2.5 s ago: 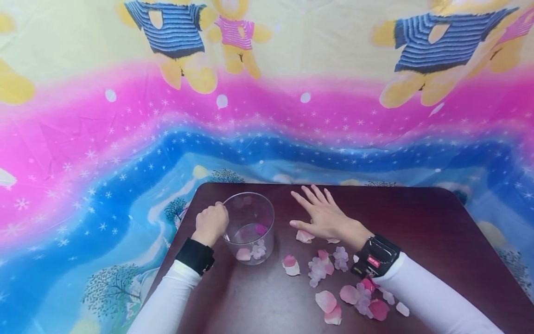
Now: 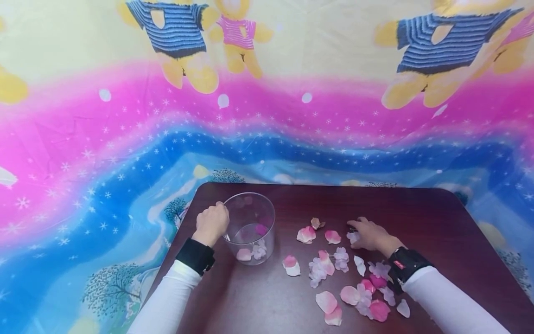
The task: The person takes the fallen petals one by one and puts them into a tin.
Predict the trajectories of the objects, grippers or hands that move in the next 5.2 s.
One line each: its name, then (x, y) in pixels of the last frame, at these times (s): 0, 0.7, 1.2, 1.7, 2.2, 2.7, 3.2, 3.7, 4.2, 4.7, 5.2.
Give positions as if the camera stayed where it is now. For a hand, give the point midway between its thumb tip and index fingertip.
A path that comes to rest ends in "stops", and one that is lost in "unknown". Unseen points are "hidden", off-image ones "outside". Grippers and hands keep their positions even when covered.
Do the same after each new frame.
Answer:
pale lilac blossom: (354, 238) (354, 236) (354, 234) (353, 231) (350, 223) (341, 212) (324, 202) (302, 197) (275, 200) (255, 203) (242, 235)
right hand: (350, 236) (354, 236) (352, 235) (357, 236) (352, 227) (344, 216) (325, 205) (305, 198) (276, 203) (249, 215) (247, 220)

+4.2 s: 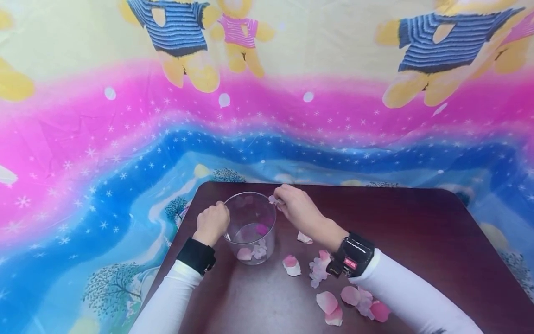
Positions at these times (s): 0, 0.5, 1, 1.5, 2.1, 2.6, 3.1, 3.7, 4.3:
pale lilac blossom: (275, 200) (255, 203) (242, 235) stops
right hand: (277, 203) (250, 215) (247, 220) (252, 215) (272, 203) (293, 199) (313, 206) (325, 213) (312, 218)

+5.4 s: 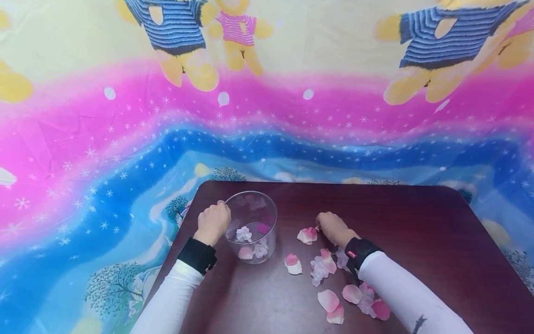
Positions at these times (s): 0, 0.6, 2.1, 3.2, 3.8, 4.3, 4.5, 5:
small tan dried flower: (318, 223) (317, 210) (268, 198) hidden hidden hidden hidden hidden
right hand: (320, 228) (318, 213) (267, 198) unknown

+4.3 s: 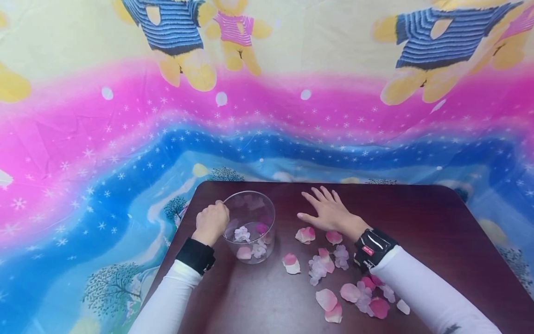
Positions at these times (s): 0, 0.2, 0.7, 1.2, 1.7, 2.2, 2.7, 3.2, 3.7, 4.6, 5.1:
pink rose petal: (334, 237) (334, 237) (334, 237) (330, 236) (330, 232) (326, 224) (314, 207) (300, 199) (282, 199) (259, 219) (248, 228)
right hand: (302, 204) (307, 209) (322, 230) (329, 238) (333, 236) (328, 227) (314, 212) (300, 204) (281, 202) (248, 231) unknown

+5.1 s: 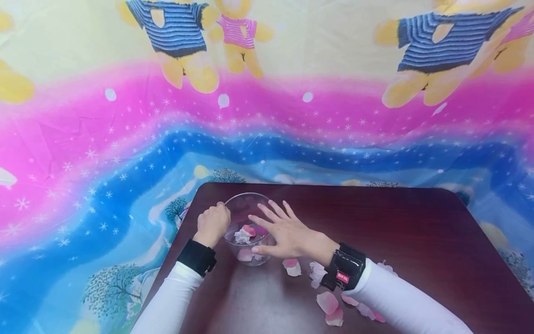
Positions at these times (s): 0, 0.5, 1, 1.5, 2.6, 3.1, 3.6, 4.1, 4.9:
lilac blossom with looped stem: hidden hidden hidden (383, 271) (379, 268) (377, 262) (372, 242) (365, 228) (321, 208)

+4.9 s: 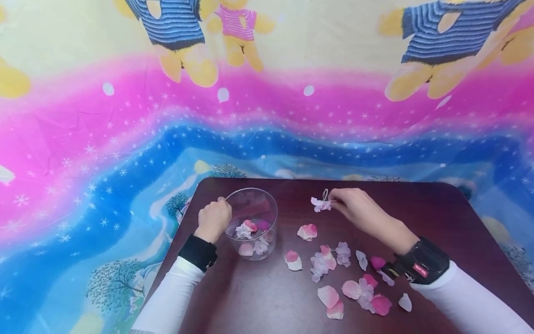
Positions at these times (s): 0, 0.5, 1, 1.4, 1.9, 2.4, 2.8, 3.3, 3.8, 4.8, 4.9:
lilac blossom with looped stem: (322, 203) (287, 197) (258, 202) (247, 231) stops
right hand: (331, 206) (295, 198) (263, 205) (256, 216) unknown

